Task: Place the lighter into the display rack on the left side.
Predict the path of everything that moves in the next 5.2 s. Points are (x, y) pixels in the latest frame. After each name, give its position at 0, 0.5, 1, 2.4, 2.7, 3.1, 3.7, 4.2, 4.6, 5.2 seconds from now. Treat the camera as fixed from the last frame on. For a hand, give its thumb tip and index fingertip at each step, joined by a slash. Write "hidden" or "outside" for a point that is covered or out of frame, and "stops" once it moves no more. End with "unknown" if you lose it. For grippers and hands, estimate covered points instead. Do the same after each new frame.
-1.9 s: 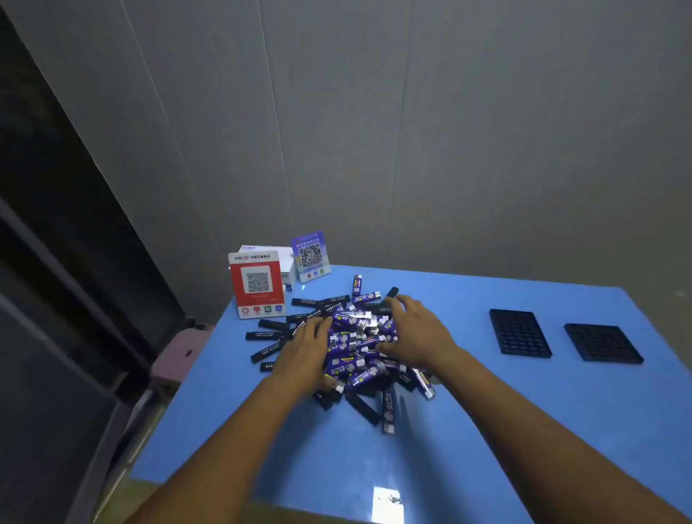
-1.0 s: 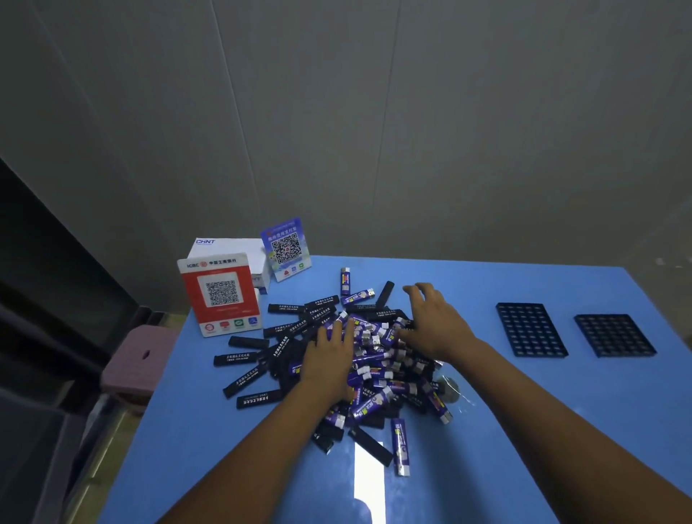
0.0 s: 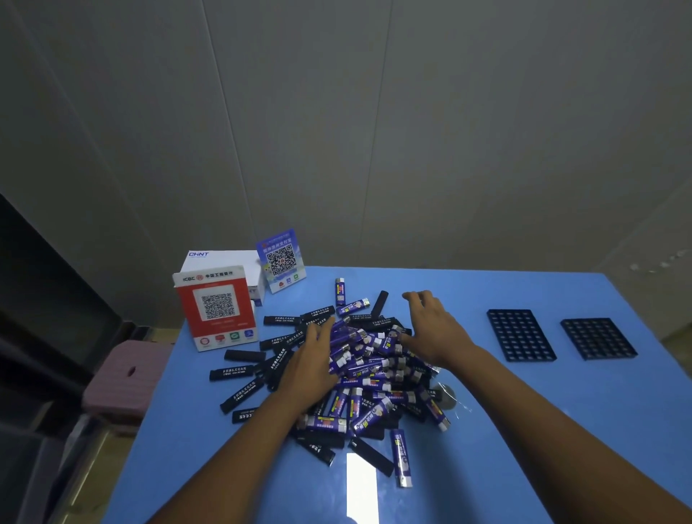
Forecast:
bunch of purple lighters: hidden (346, 344) (347, 351) (511, 313) (549, 315) (547, 317) (547, 305) (566, 312) (568, 309) (571, 307)
purple lighter: hidden hidden hidden (532, 308) (574, 307) (568, 310) (603, 298) (608, 306) stops
left hand: (337, 375)/(331, 313) (356, 375)/(349, 312) (358, 374)/(343, 314) (508, 328)/(516, 279) (553, 327)/(558, 299) (555, 329)/(552, 302) (551, 322)/(547, 285) (572, 328)/(562, 291) (574, 325)/(563, 288) (577, 323)/(566, 285)
right hand: (397, 332)/(405, 293) (414, 323)/(424, 284) (422, 325)/(425, 287) (552, 305)/(547, 288) (572, 306)/(567, 302) (565, 310)/(564, 310) (603, 292)/(605, 290) (610, 301)/(606, 300) (605, 302)/(600, 302) (602, 302)/(600, 301)

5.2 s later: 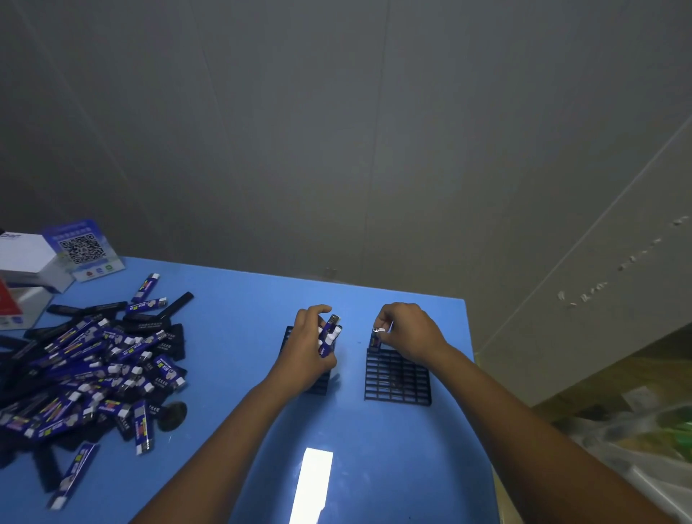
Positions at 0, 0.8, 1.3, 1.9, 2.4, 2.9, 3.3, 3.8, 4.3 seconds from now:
bunch of purple lighters: (329, 336) (337, 339) (349, 350) (344, 355) (341, 347) (336, 345) (333, 343) (328, 341) (329, 339)
purple lighter: hidden hidden (354, 335) (394, 331) (388, 343) stops
purple lighter: hidden hidden hidden hidden hidden hidden (339, 339) (347, 339) (384, 321)
left hand: (331, 356)/(331, 309) (339, 359)/(338, 310) (353, 366)/(354, 314) (345, 370)/(344, 320) (342, 362)/(341, 313) (339, 359)/(337, 311) (335, 357)/(333, 310) (340, 353)/(333, 309) (342, 349)/(330, 302)
right hand: (387, 334)/(380, 333) (383, 337)/(376, 335) (365, 330)/(358, 324) (406, 320)/(403, 321) (400, 335)/(394, 336) (394, 338)/(389, 335) (361, 337)/(355, 321) (358, 333)/(353, 330) (396, 311)/(396, 312)

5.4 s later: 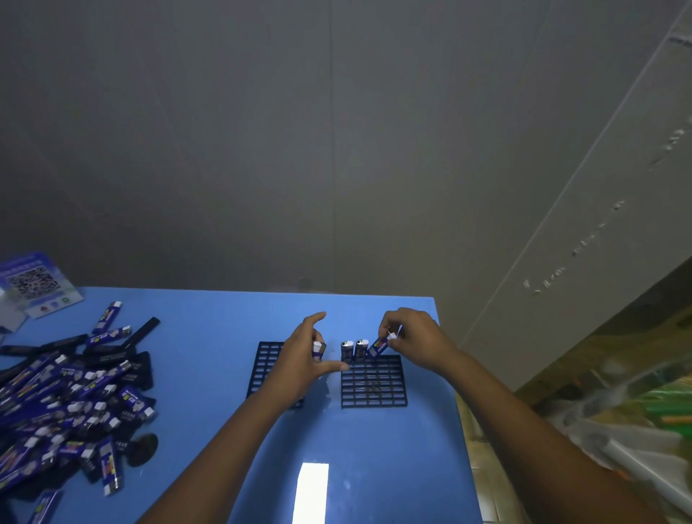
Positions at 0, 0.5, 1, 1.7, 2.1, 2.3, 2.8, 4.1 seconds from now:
purple lighter: hidden hidden hidden (315, 352) (320, 344) (326, 345) (393, 327) (383, 349)
right hand: (393, 342)/(383, 339) (392, 344)/(377, 340) (386, 343)/(377, 344) (321, 350)/(322, 344) (326, 331)/(329, 332) (326, 328)/(329, 334) (400, 320)/(401, 314) (391, 344)/(386, 342)

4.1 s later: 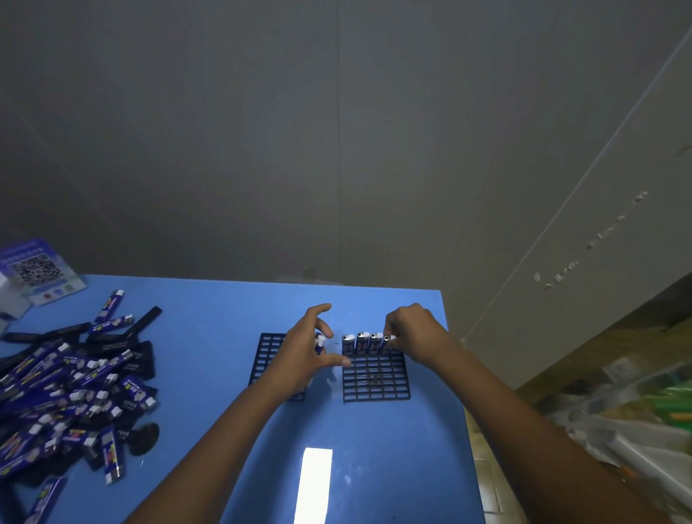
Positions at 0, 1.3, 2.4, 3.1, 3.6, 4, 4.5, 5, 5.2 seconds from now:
purple lighter: hidden (325, 333) (406, 330) (397, 345) (397, 348) hidden hidden hidden hidden
left hand: (349, 359)/(331, 303) (343, 346)/(329, 296) (353, 351)/(342, 305) (354, 353)/(342, 306) (350, 354)/(338, 305) (347, 354)/(333, 303) (342, 355)/(329, 302) (344, 351)/(331, 304) (344, 346)/(333, 302)
right hand: (395, 339)/(390, 337) (336, 330)/(329, 322) (415, 322)/(409, 316) (408, 339)/(399, 338) (401, 344)/(395, 340) (339, 330)/(337, 328) (317, 342)/(320, 341) (331, 329)/(333, 329) (337, 323)/(339, 326)

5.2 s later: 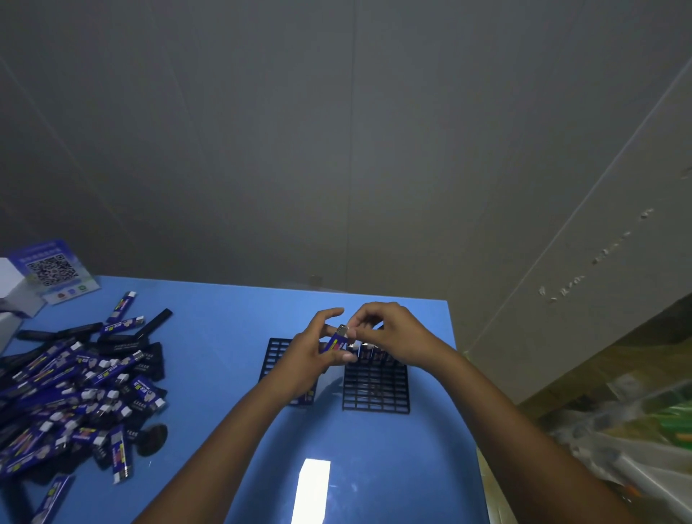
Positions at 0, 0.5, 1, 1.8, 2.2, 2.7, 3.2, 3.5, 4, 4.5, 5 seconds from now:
purple lighter: (335, 339) (358, 350) (352, 354) stops
purple lighter: hidden (296, 391) (293, 390) (289, 344) (309, 332) (342, 334) (371, 356) (368, 355) (365, 357) stops
left hand: (354, 352)/(345, 309) (322, 345)/(324, 316) (320, 342)/(322, 317) (310, 293)/(305, 269) (328, 279)/(323, 254) (304, 299)/(288, 277) (309, 338)/(294, 303) (312, 341)/(298, 304) (316, 345)/(300, 308) (317, 344)/(302, 307) (306, 353)/(290, 312)
right hand: (348, 329)/(350, 331) (363, 343)/(366, 341) (359, 349)/(360, 350) (357, 346)/(357, 345) (310, 340)/(309, 337) (344, 351)/(342, 310) (372, 343)/(372, 336) (372, 348)/(373, 351) (380, 355)/(369, 349) (379, 353)/(380, 355) (372, 351)/(368, 351)

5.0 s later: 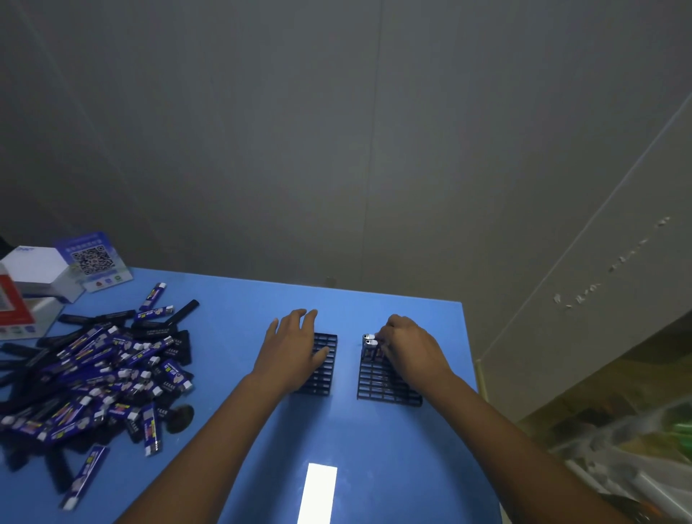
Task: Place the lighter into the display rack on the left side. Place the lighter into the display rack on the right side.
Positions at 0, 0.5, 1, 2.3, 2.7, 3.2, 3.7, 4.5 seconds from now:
left hand: (326, 341)/(313, 303) (256, 383)/(235, 331) outside (65, 428)/(72, 345) (77, 403)/(87, 332) (81, 410)/(103, 330) (72, 408)/(108, 329) (87, 402)/(114, 342)
right hand: (389, 343)/(385, 343) (298, 382)/(323, 318) (85, 508)/(130, 405) (86, 369)/(118, 320) (102, 359)/(130, 323) (114, 353)/(141, 319) (121, 349)/(144, 313) (127, 352)/(149, 318)

